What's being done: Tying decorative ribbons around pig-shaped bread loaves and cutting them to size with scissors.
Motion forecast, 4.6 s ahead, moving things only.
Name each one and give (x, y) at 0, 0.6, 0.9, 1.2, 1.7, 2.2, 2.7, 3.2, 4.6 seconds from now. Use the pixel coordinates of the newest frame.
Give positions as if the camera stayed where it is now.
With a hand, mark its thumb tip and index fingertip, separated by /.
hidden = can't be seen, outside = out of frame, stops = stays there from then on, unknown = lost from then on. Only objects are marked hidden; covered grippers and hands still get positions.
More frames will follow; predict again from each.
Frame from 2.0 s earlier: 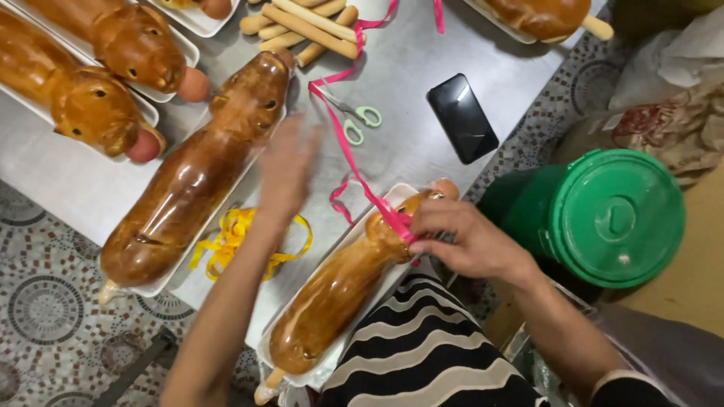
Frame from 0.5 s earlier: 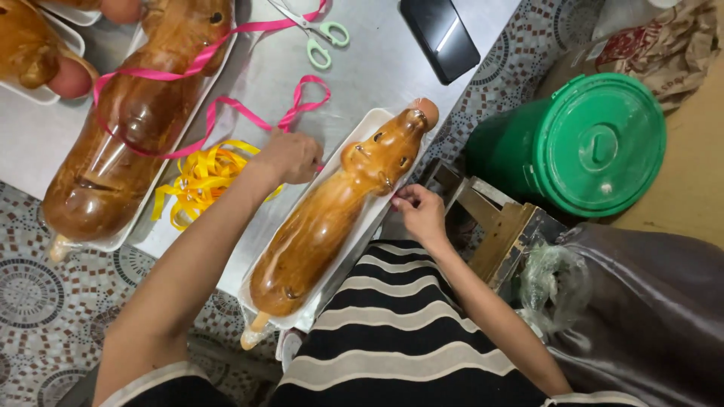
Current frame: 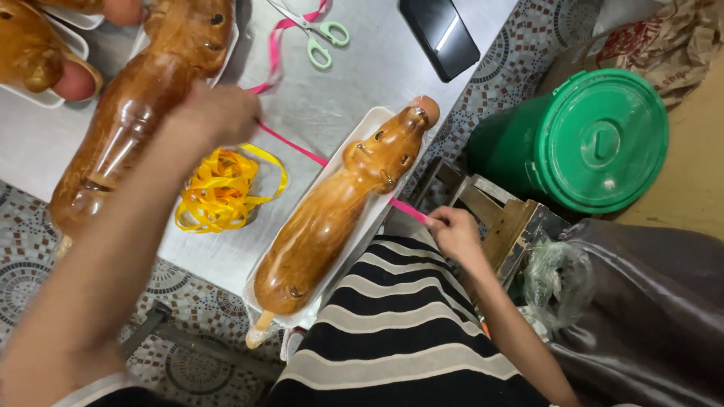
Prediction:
long pink ribbon: (277, 136) (243, 113) (235, 111) (262, 119) (318, 157) (317, 169) (322, 165) (279, 174) (315, 189)
left hand: (253, 124)/(258, 129) (277, 130)/(280, 128) (309, 152)/(316, 150) (318, 159)/(322, 156) (293, 150)/(298, 154) (303, 161)/(302, 163) (313, 159)/(311, 162) (347, 172)/(353, 173) (359, 186)/(367, 179)
right hand: (423, 221)/(422, 222) (436, 231)/(434, 229) (429, 235)/(426, 225) (415, 223)/(412, 222) (408, 207)/(411, 210) (414, 215)/(415, 212) (429, 238)/(430, 241) (356, 174)/(359, 171) (345, 184)/(349, 184)

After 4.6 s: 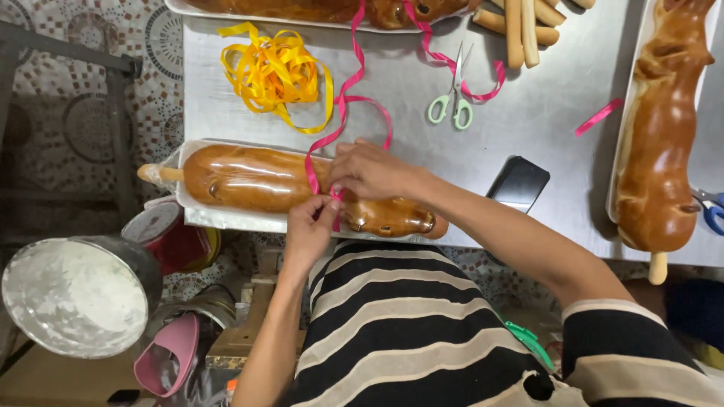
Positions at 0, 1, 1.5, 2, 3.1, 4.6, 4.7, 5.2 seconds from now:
long pink ribbon: (315, 164) (314, 166) (312, 175) (315, 169) (325, 166) (346, 173) (348, 172) (351, 181)
left hand: (337, 202)/(347, 206) (341, 202)/(344, 204) (347, 203)/(345, 204) (347, 205)/(347, 201) (343, 199)/(343, 199) (334, 198)/(326, 201) (346, 192)/(329, 190) (330, 210)/(331, 208)
right hand: (333, 189)/(334, 193) (347, 213)/(352, 206) (421, 160)/(433, 150) (356, 212)/(356, 208) (349, 201)/(347, 197) (357, 197)/(363, 193) (357, 197)/(366, 193) (373, 182)/(378, 181)

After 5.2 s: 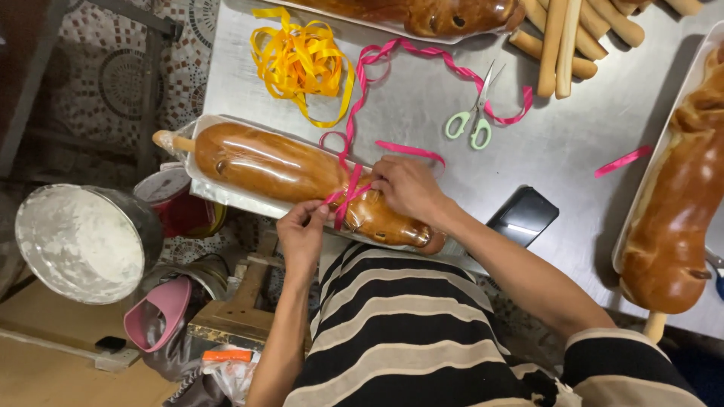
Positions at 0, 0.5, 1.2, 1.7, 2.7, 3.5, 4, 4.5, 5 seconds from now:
long pink ribbon: (352, 181) (352, 181) (352, 182) (352, 157) (338, 183) (338, 191) (350, 191) (354, 193) (350, 186)
left hand: (326, 206)/(327, 204) (331, 204)/(331, 203) (330, 220)/(332, 221) (346, 213)/(355, 213) (342, 211)/(344, 211) (353, 213)/(350, 207) (341, 230)/(344, 229) stops
right hand: (373, 186)/(378, 186) (371, 191)/(377, 190) (374, 185)/(379, 190) (341, 220)/(346, 219) (328, 119)/(280, 103) (364, 198)/(369, 198) (365, 177)/(361, 175) (373, 161)/(369, 164) (360, 168)/(360, 156)

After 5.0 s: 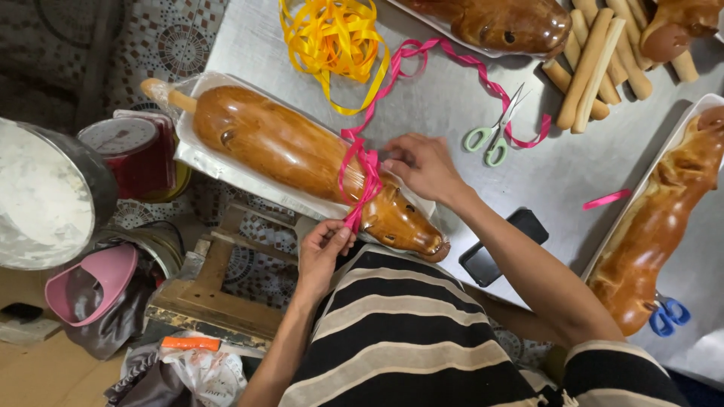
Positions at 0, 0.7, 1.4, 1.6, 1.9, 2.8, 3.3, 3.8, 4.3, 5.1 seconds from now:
long pink ribbon: (368, 181) (370, 182) (371, 182) (371, 178) (371, 175) (371, 175) (391, 115) (387, 108) (356, 102) (380, 87)
blue-handled scissors: (667, 313) (667, 313) (667, 313) (667, 313) (667, 313) (667, 313) (580, 306) (473, 296) (337, 285) (322, 205)
left hand: (348, 228)/(351, 227) (347, 230)/(345, 221) (348, 235)/(348, 240) (346, 237)/(348, 242) (321, 242)/(313, 216) (345, 192)/(364, 174) (354, 177)/(348, 164) (346, 167)/(337, 161) (325, 147)/(325, 150) (332, 143)/(329, 151)
right hand: (384, 164)/(385, 151) (389, 152)/(386, 147) (396, 147)/(390, 146) (394, 145)/(387, 145) (437, 159)/(434, 135) (580, 238)/(596, 222) (599, 256)/(610, 248) (554, 353)/(566, 346) (329, 288)/(335, 270) (312, 207)/(307, 205)

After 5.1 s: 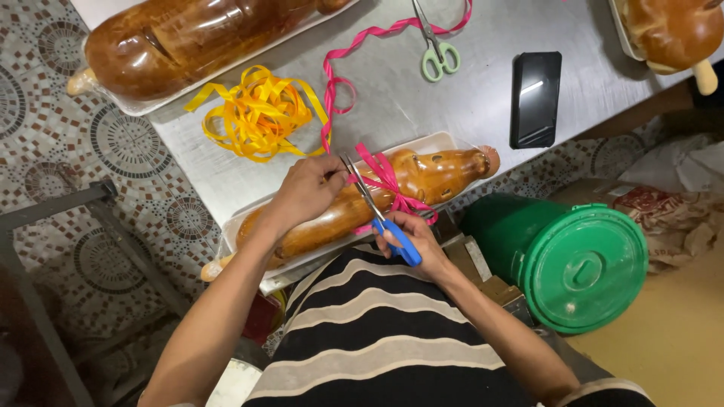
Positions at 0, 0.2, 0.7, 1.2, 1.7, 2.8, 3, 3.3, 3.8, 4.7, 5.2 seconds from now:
long pink ribbon: (330, 107) (328, 100) (364, 52) stops
tangled yellow ribbon: (258, 113) (258, 113) (258, 113) (258, 113) (258, 113) (280, 132) (295, 121) (273, 116) (260, 111) (240, 92) (252, 88)
blue-handled scissors: (385, 223) (383, 223) (524, 120) (581, 13) (567, 5) (571, 29) stops
left hand: (344, 178)/(347, 184) (342, 178)/(347, 182) (254, 44)/outside (322, 119)/(316, 118) (312, 155)/(309, 144) (278, 165)/(276, 127) (280, 150)/(294, 124) (204, 87)/(223, 74) (219, 99)/(246, 83) outside outside
right hand: (380, 231)/(374, 233) (380, 234)/(377, 235) (530, 139)/(535, 118) (583, 34)/(592, 24) (575, 28)/(584, 17) (299, 150)/(281, 145) (333, 147)/(308, 139) (368, 178)/(351, 170) (251, 128)/(249, 82) (266, 98)/(255, 55) (198, 39)/(193, 28)

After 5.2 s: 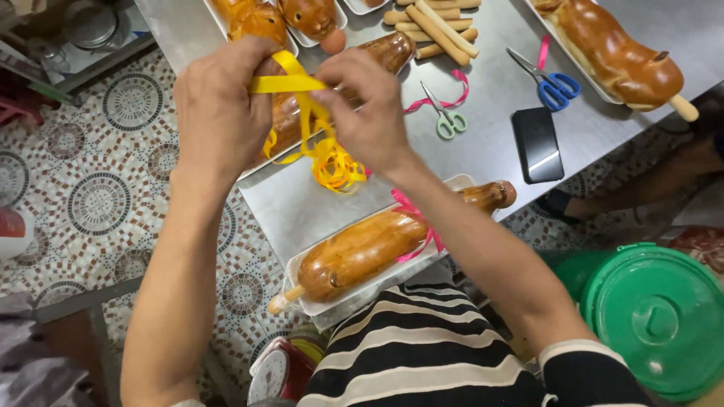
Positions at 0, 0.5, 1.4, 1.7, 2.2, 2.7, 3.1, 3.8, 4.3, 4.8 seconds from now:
tangled yellow ribbon: (325, 141) (332, 152) (364, 157) (357, 161) (356, 169) (335, 163) (336, 164) (331, 161) (335, 164) (342, 167)
left hand: (264, 67)/(274, 56) (286, 116)/(268, 103) (376, 151)/(376, 137) (364, 153)/(365, 147) (349, 151)/(351, 154) (235, 128)/(237, 129) (286, 133)/(279, 120) (371, 160)/(374, 158) (342, 161)/(344, 164) (324, 155)/(327, 156)
right hand: (317, 91)/(317, 85) (409, 108)/(416, 108) (374, 126)/(379, 140) (379, 146)/(377, 141) (366, 157)/(365, 160) (419, 161)/(421, 159) (413, 138)/(411, 135) (383, 162)/(386, 159) (389, 179)/(394, 160) (355, 157)/(355, 122)

